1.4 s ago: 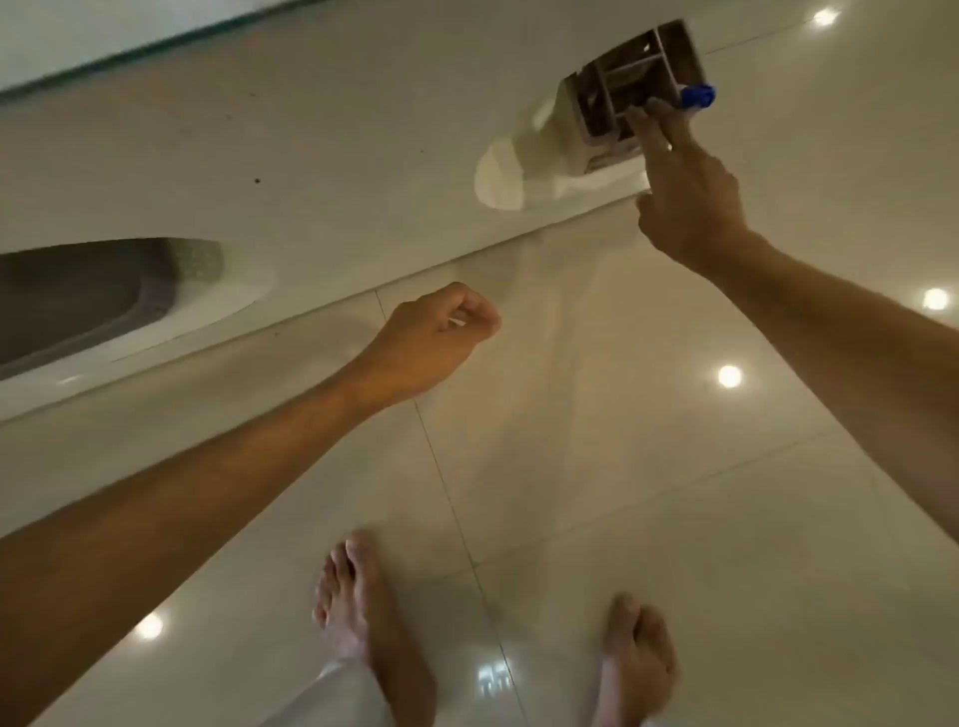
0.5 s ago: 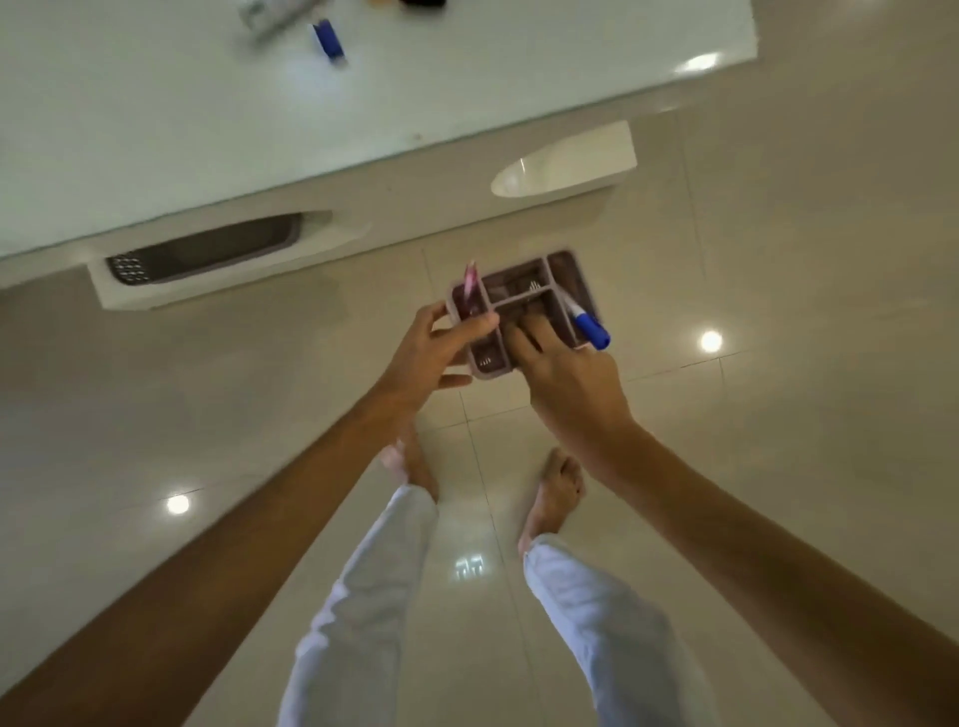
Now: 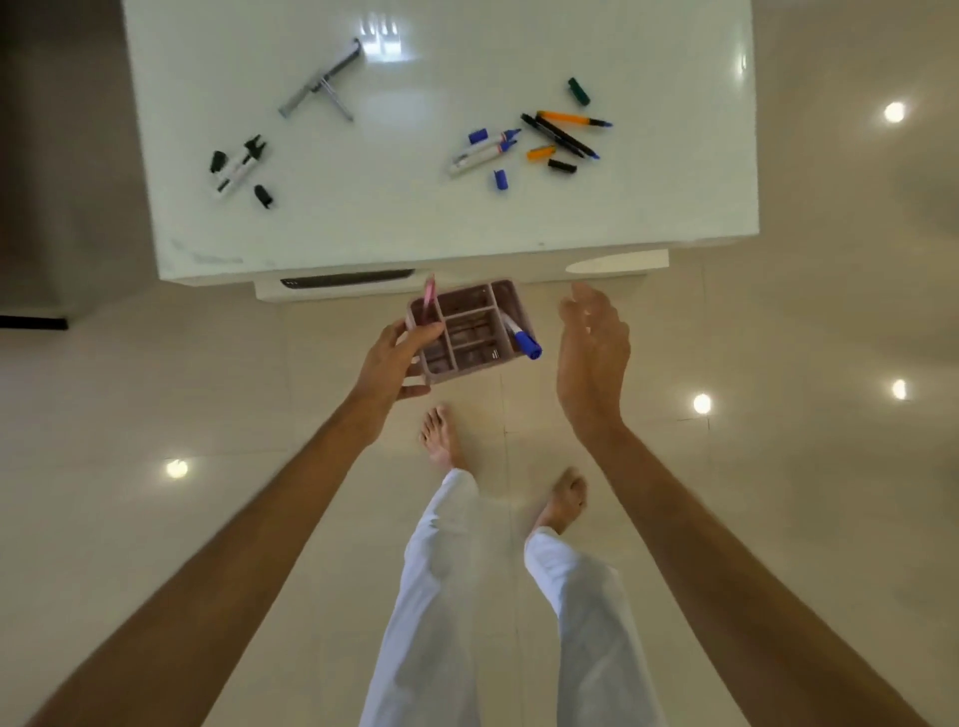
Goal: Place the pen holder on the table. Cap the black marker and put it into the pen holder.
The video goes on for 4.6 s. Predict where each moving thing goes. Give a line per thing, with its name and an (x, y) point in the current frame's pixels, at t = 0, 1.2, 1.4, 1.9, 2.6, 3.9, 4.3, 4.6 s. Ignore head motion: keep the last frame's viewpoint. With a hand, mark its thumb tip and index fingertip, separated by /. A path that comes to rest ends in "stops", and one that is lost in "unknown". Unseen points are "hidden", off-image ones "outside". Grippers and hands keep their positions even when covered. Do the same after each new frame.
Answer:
pink pen holder: (469, 330) (342, 121) stops
black whiteboard marker: (235, 162) (235, 162) (235, 162) (232, 161) (228, 108) (310, 150) (358, 117) (340, 75)
black marker cap: (217, 160) (217, 160) (217, 160) (217, 160) (174, 145) (268, 139) (341, 68) (356, 51)
blue capped whiteboard marker: (520, 336) (379, 141) stops
left hand: (439, 324)/(426, 322) (299, 113)/(311, 99) (277, 126)/(287, 135) (162, 133)/(164, 144) (161, 127)/(161, 133) (253, 123)/(248, 132) (235, 93)/(244, 95) (190, 126)/(201, 126)
right hand: (566, 303)/(558, 297) (381, 108)/(380, 115) (381, 101)/(396, 94) (234, 114)/(233, 116) (221, 98)/(228, 88) (278, 122)/(281, 129) (338, 85)/(352, 103) (326, 48)/(342, 66)

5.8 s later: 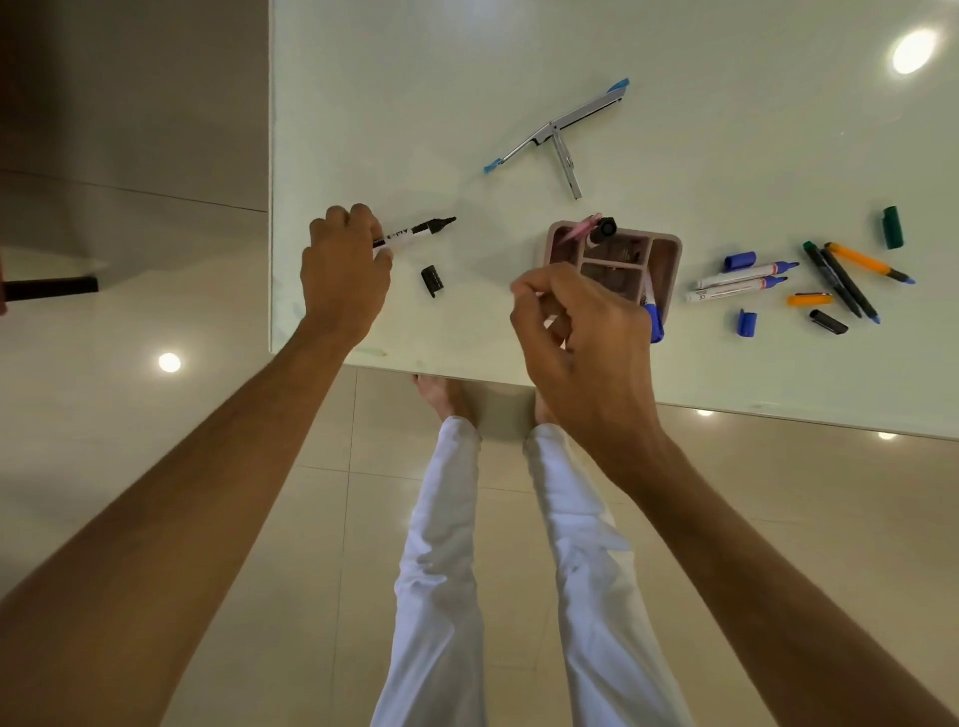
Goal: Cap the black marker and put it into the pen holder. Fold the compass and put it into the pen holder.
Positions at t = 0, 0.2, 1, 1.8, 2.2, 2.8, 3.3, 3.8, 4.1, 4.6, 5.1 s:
black whiteboard marker: (405, 235) (415, 202) (623, 295) (635, 324) (651, 313) (724, 217) (636, 244) stops
black marker cap: (432, 280) (432, 280) (433, 271) (560, 284) (598, 263) (785, 196) (664, 239) stops
metal stapler with blue ends: (554, 129) (554, 129) (554, 129) (554, 129) (554, 129) (554, 129) (554, 129) (558, 129) (641, 139) (644, 215) (692, 263)
left hand: (383, 252)/(368, 236) (409, 239)/(395, 243) (450, 267)/(427, 266) (543, 274)/(540, 288) (582, 245)/(573, 263) (476, 176)/(480, 179) (476, 166)/(473, 155) (513, 153)/(504, 157) (562, 181)/(559, 176) (611, 243)/(623, 227) (651, 230)/(668, 236)
right hand: (533, 289)/(524, 291) (506, 309)/(517, 241) (638, 276)/(605, 273) (614, 324)/(619, 291) (639, 303)/(639, 280) (723, 205)/(714, 214) (669, 242)/(683, 205) (768, 222)/(777, 201) (843, 133)/(768, 149) (627, 276)/(690, 169) (680, 283)/(727, 235)

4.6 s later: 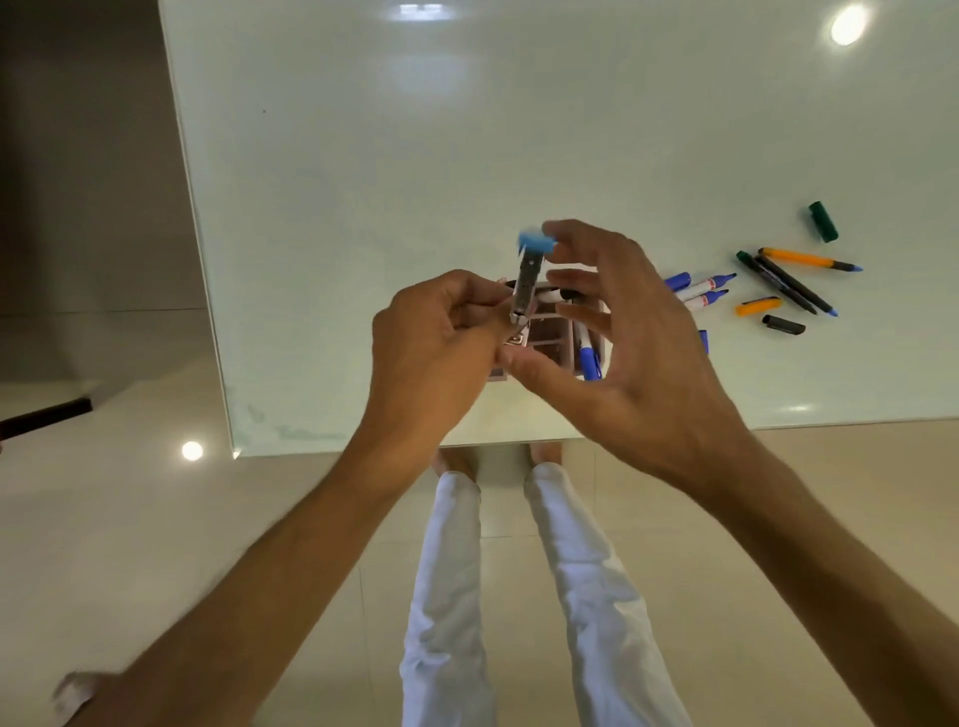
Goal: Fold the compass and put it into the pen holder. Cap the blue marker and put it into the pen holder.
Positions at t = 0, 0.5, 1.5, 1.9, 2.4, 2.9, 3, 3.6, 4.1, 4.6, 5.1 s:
metal stapler with blue ends: (526, 285) (589, 322) (588, 381) (595, 358) (546, 338) (569, 343) stops
blue whiteboard marker: (704, 286) (704, 286) (704, 286) (704, 286) (704, 286) (704, 286) (704, 286) (704, 286) (686, 267) (801, 327) outside
blue marker cap: (677, 282) (677, 282) (677, 282) (677, 282) (677, 282) (677, 282) (677, 282) (677, 282) (663, 269) (789, 313) (779, 302)
left hand: (505, 314)/(511, 298) (529, 303)/(550, 303) (555, 429)/(561, 380) (360, 287)/(366, 280) (396, 312)/(410, 310) (515, 320)/(523, 325) (575, 323)/(580, 329) (693, 296)/(683, 258) (666, 277)/(660, 259) (808, 339)/(806, 328) (797, 262)/(790, 285)
right hand: (508, 355)/(551, 241) (575, 345)/(609, 291) (600, 422)/(601, 338) (589, 357)/(620, 343) (546, 337)/(581, 317) (681, 438)/(671, 425) (719, 453)/(708, 440) (838, 391)/(831, 377) (865, 400)/(862, 390) (770, 376)/(790, 303) (953, 353)/(941, 355)

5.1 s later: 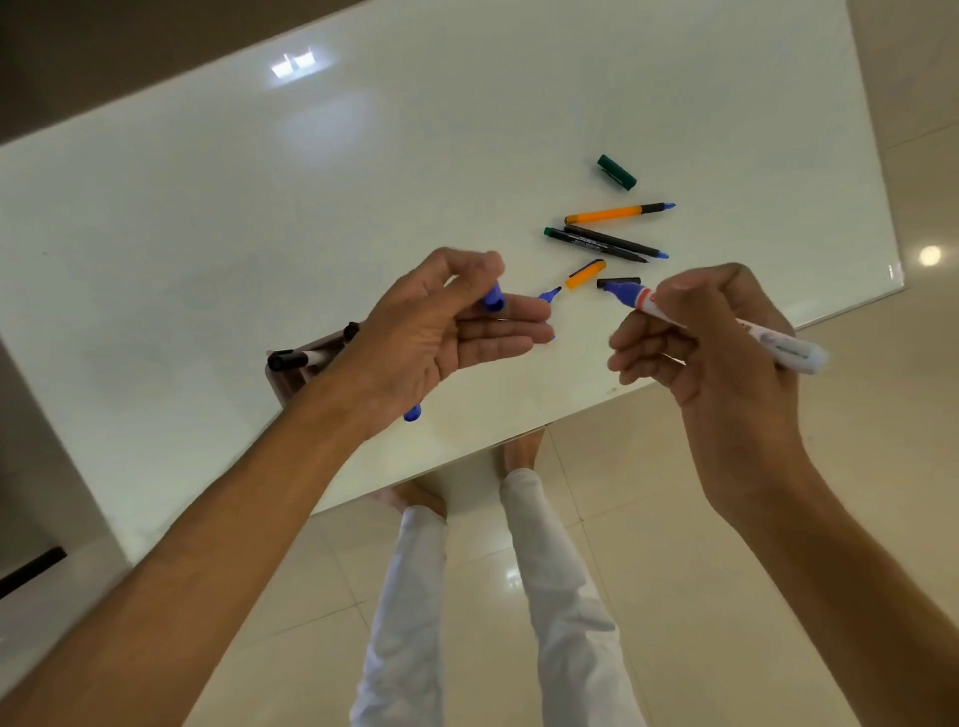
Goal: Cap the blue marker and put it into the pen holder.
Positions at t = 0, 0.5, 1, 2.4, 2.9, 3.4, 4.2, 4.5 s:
blue whiteboard marker: (716, 325) (639, 387) (597, 407) (477, 427) (492, 398) (416, 356) (389, 347) (389, 347)
blue marker cap: (491, 297) (478, 328) (456, 316) (497, 411) (534, 404) (442, 361) (387, 334) (387, 334)
blue capped whiteboard marker: (411, 412) (411, 412) (411, 412) (411, 412) (394, 360) (374, 328) (368, 322) (369, 316)
left hand: (487, 255)/(501, 276) (467, 298)/(495, 297) (427, 287)/(465, 305) (389, 433)/(378, 404) (391, 366)/(385, 343) (367, 298)/(360, 287) (341, 299)/(344, 300) (320, 300)/(325, 289)
right hand: (654, 299)/(645, 304) (590, 367)/(586, 350) (539, 410)/(555, 367) (453, 437)/(474, 426) (494, 393)/(495, 387) (411, 367)/(425, 347) (487, 378)/(471, 353) (602, 422)/(587, 417)

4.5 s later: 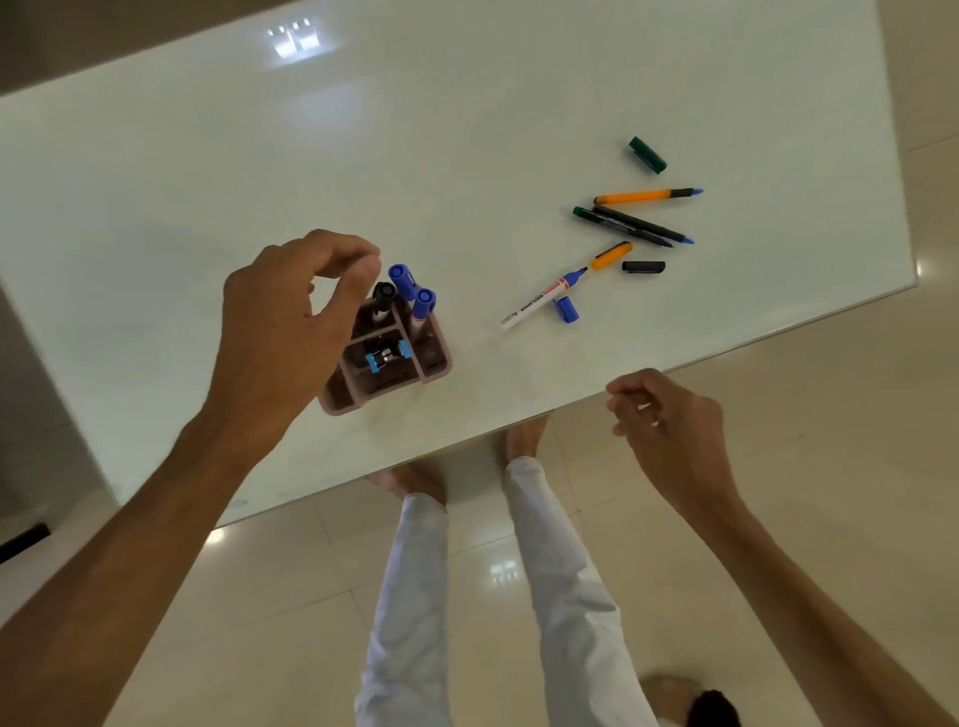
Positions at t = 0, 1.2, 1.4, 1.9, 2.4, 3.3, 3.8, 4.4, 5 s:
blue whiteboard marker: (542, 300) (702, 242) (817, 285) (814, 321) (776, 291) (729, 329) (579, 396) (489, 361) (421, 335)
blue marker cap: (566, 309) (566, 309) (566, 309) (604, 292) (638, 297) (580, 304) (508, 348) (494, 329) (413, 325)
left hand: (367, 256)/(369, 248) (581, 372)/(568, 365) (590, 323)/(549, 309) (608, 272)/(596, 282) (644, 302)/(637, 301) (561, 288)/(558, 287) (477, 318)/(483, 327) (266, 369)/(272, 349) (233, 365)/(252, 361)
right hand: (629, 399)/(614, 394) (725, 256)/(741, 242) (843, 297)/(822, 279) (821, 311)/(820, 309) (804, 277)/(786, 277) (724, 317)/(721, 312) (559, 392)/(564, 373) (473, 364)/(484, 364) (414, 332)/(427, 322)

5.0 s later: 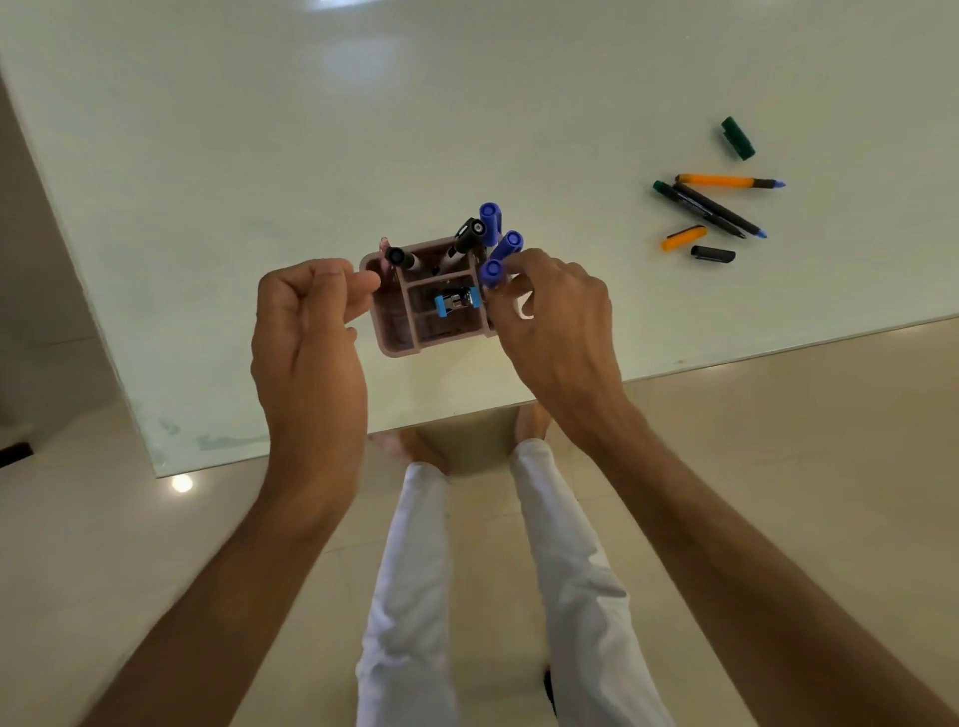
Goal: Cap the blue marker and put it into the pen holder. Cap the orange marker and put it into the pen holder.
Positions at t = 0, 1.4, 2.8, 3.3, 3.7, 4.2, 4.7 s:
orange pen: (728, 181) (730, 185) (800, 323) (737, 334) (639, 342) (317, 295) (374, 276)
orange pen cap: (683, 237) (683, 237) (620, 292) (584, 288) (543, 332) (263, 273) (352, 250)
left hand: (324, 275)/(344, 274) (706, 240)/(680, 213) (613, 271)/(645, 294) (571, 273)/(626, 281) (508, 315)/(526, 328) (254, 250)/(231, 263) (359, 228)/(323, 205)
right hand: (495, 278)/(505, 271) (774, 185)/(771, 185) (759, 312)/(761, 302) (694, 324)/(697, 304) (582, 342)/(579, 330) (582, 346)/(584, 329) (601, 353)/(595, 342)

